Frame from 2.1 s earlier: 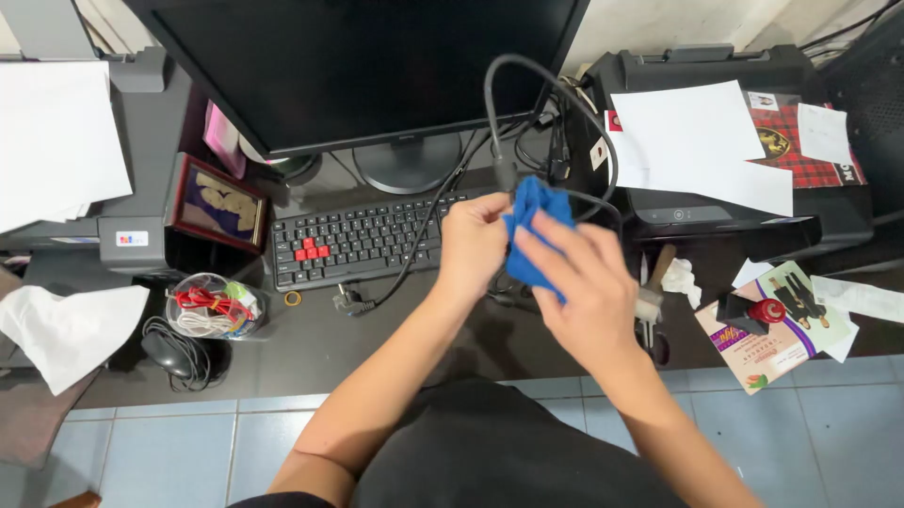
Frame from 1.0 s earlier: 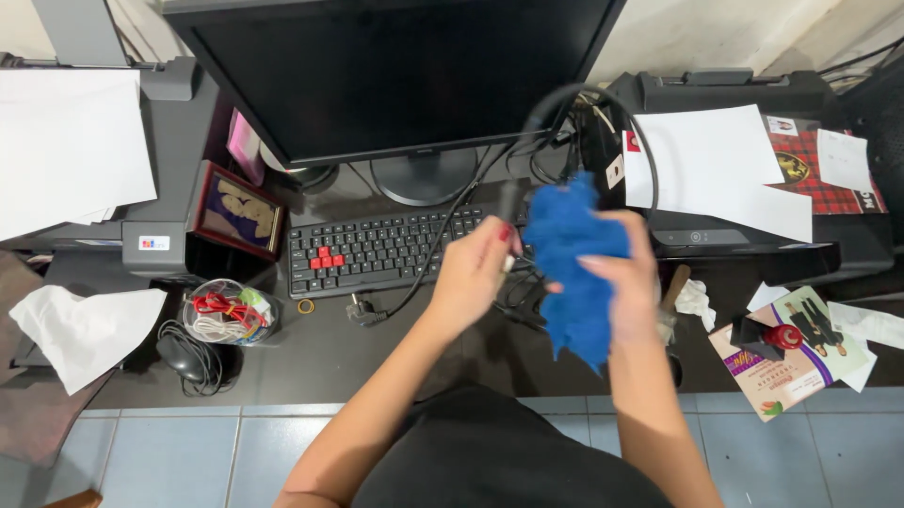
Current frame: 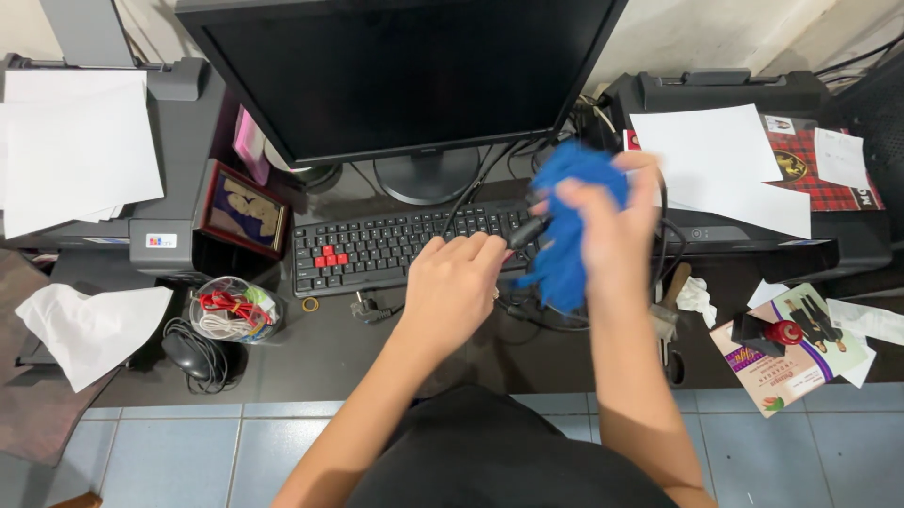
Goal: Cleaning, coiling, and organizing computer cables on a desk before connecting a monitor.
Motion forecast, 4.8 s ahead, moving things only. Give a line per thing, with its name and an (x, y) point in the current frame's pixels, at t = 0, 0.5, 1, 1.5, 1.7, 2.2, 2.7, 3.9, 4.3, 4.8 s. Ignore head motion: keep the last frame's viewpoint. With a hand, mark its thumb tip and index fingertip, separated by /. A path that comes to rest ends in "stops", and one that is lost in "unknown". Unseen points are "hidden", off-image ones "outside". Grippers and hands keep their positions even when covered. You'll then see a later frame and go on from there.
blue cleaning cloth: (569, 226) (565, 213) (589, 231) (653, 226) (664, 222) (589, 199) (679, 178) (574, 167) (534, 225) (506, 238)
black monitor cable with cream connectors: (534, 230) (546, 340) (554, 275) (539, 204) (524, 203) (572, 261) (481, 148) (444, 65) (336, 125) (313, 134)
left hand: (499, 249)/(501, 259) (511, 244)/(499, 237) (521, 241)/(511, 158) (419, 215)/(417, 171) (381, 246)/(381, 236) (498, 180)/(501, 226) (253, 173)/(268, 177) (386, 56)/(381, 91) (151, 119)/(195, 167) (246, 193)/(178, 118)
right hand: (560, 180)/(617, 160) (554, 236)/(545, 180) (558, 206)/(554, 214) (614, 215)/(606, 215) (627, 208)/(623, 210) (528, 204)/(529, 192) (647, 163)/(640, 152) (528, 149)/(529, 140) (502, 203)/(507, 199) (476, 222)/(482, 217)

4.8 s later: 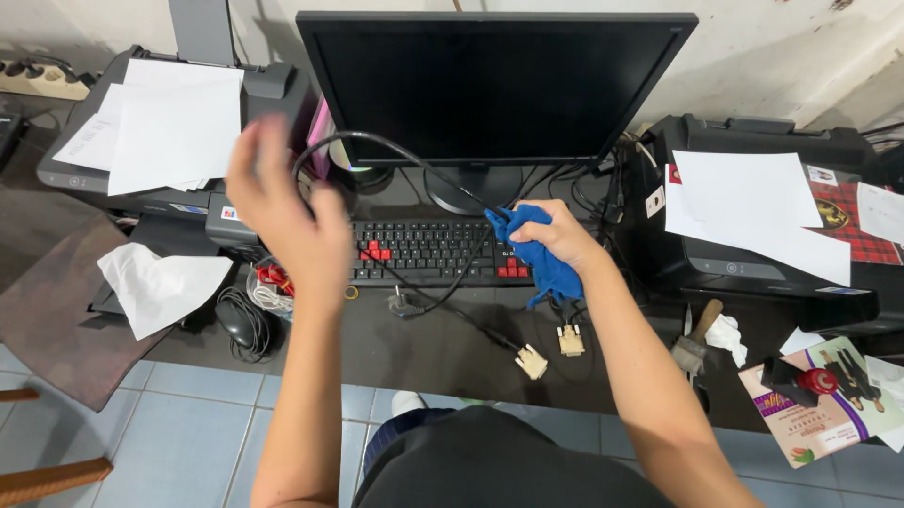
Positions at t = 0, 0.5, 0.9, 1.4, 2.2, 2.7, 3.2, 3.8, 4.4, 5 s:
blue cleaning cloth: (540, 254) (541, 246) (574, 257) (560, 227) (525, 250) (542, 248) (587, 225) (536, 251) (639, 345) (638, 340)
black monitor cable with cream connectors: (381, 143) (457, 188) (385, 186) (369, 258) (416, 104) (271, 136) (522, 55) (276, 138) (271, 173) (452, 166)
left hand: (323, 186)/(284, 117) (448, 173)/(411, 178) (273, 156)/(256, 189) (513, 193)/(498, 171) (260, 5)/(293, 26) outside/(26, 179) (187, 142)/(116, 59) (498, 143)/(486, 139) (467, 179)/(462, 179) (603, 214)/(597, 218)
right hand: (513, 236)/(518, 232) (515, 234)/(512, 223) (555, 237)/(551, 231) (535, 199)/(551, 201) (515, 232)/(514, 223) (534, 231)/(538, 219) (591, 190)/(591, 190) (525, 230)/(532, 214) (643, 315)/(671, 311) (718, 343)/(741, 327)

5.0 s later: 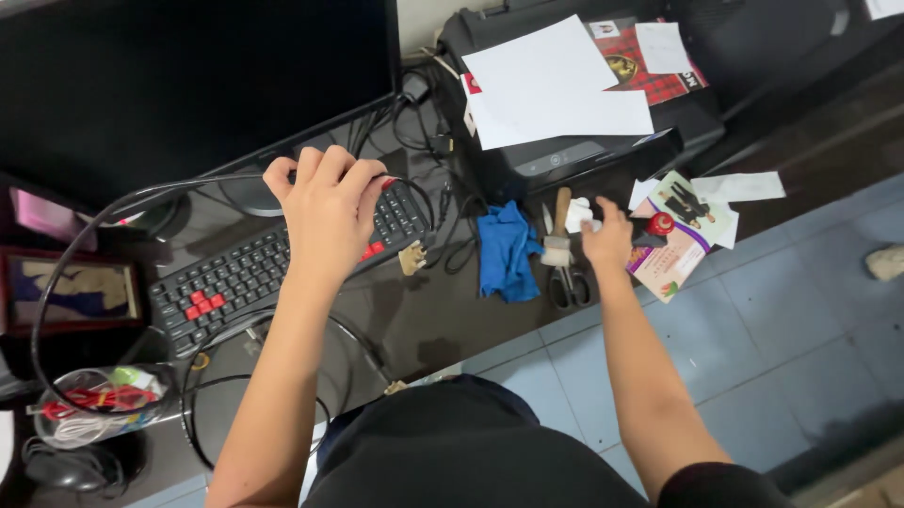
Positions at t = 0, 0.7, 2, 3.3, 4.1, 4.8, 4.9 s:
black monitor cable with cream connectors: (155, 190) (61, 237) (26, 248) (341, 192) (345, 170) (321, 134) (303, 169)
small crumpled white tissue: (579, 214) (309, 262) (31, 386) outside outside outside hidden
left hand: (384, 167)/(379, 174) (333, 176)/(328, 178) (299, 213)/(293, 209) (237, 249)/(197, 241) (225, 229)/(210, 231) (245, 228)/(272, 236) (263, 226)/(288, 248)
right hand: (585, 223)/(598, 200) (401, 213)/(400, 200) (361, 261)/(348, 247) (490, 203)/(490, 234) (487, 152)/(484, 137) (450, 183)/(437, 110) (359, 199)/(317, 141)

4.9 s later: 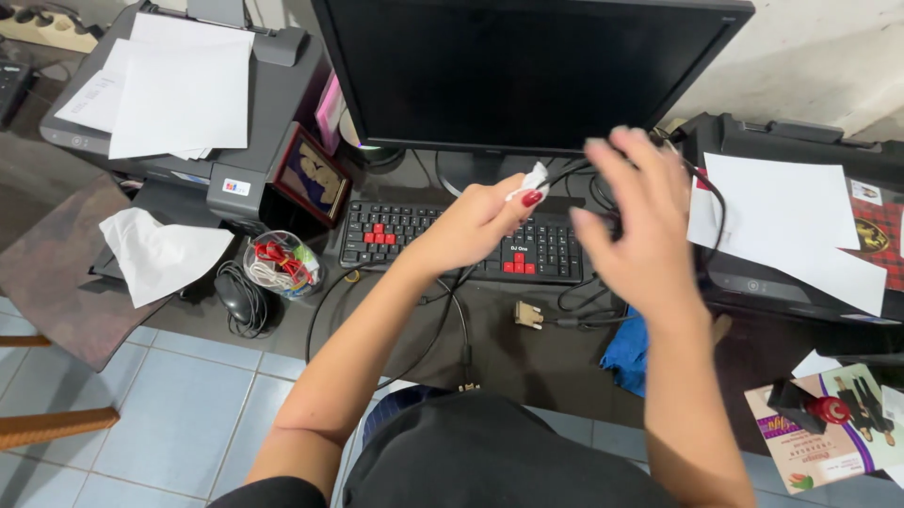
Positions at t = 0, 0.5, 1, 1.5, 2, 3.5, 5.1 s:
black monitor cable with cream connectors: (579, 168) (644, 196) (646, 255) (547, 186) (561, 151) (540, 145) (593, 126)
small crumpled white tissue: (531, 181) (499, 231) (422, 242) (506, 206) (440, 175) (411, 235) (401, 301)
left hand: (528, 194)/(521, 220) (501, 248)/(487, 266) (419, 243)/(404, 231) (491, 214)/(480, 206) (443, 187)/(440, 198) (395, 230)/(421, 219) (394, 302)/(397, 290)
right hand: (599, 212)/(604, 153) (795, 199)/(792, 189) unknown

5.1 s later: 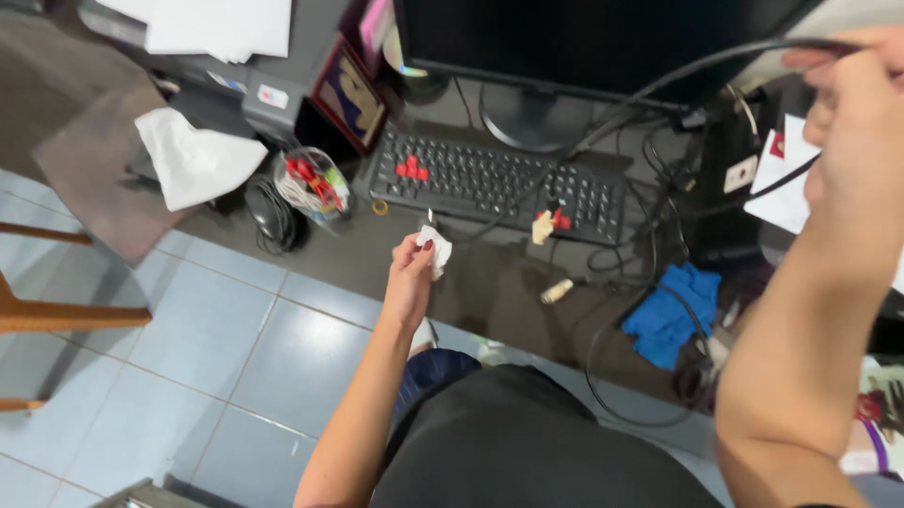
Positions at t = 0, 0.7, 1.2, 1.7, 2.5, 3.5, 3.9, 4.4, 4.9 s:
black monitor cable with cream connectors: (685, 71) hidden hidden (796, 282) (439, 27) (535, 138) (463, 244) (513, 107) outside
small crumpled white tissue: (435, 248) (491, 399) (522, 344) hidden hidden hidden hidden hidden hidden
left hand: (428, 249)/(432, 237) (490, 389)/(483, 390) (518, 350)/(519, 357) (611, 323)/(612, 281) outside (524, 126)/(499, 125) (538, 158)/(584, 75) (478, 107)/outside (415, 55)/(410, 124)

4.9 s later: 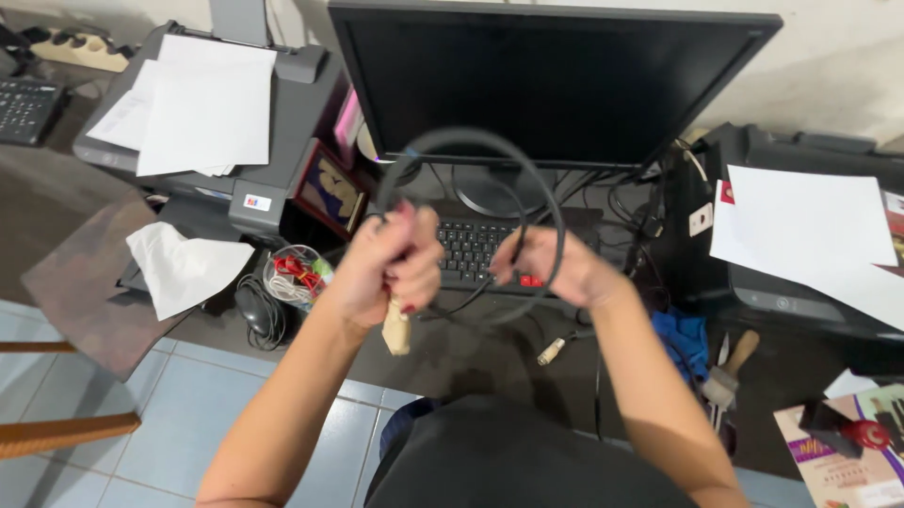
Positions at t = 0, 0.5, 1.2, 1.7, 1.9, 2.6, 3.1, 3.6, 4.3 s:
black monitor cable with cream connectors: (494, 145) (419, 183) (485, 243) (491, 165) (483, 167) (509, 192) (505, 229) (555, 241) (463, 303)
left hand: (401, 203)/(400, 250) (281, 129)/(334, 144) (504, 237)/(487, 250) (442, 213)/(452, 238) (421, 208)/(434, 233) (446, 200)/(496, 224) (465, 211)/(502, 208) (421, 208)/(442, 189) (346, 194)/(335, 217)
right hand: (527, 259)/(494, 254) (536, 282)/(530, 279) (543, 289)/(507, 251) (541, 220)/(569, 170) (548, 236)/(579, 188) (588, 198)/(565, 195) (531, 228)/(570, 177) (620, 193)/(588, 226) (563, 218)/(530, 225)

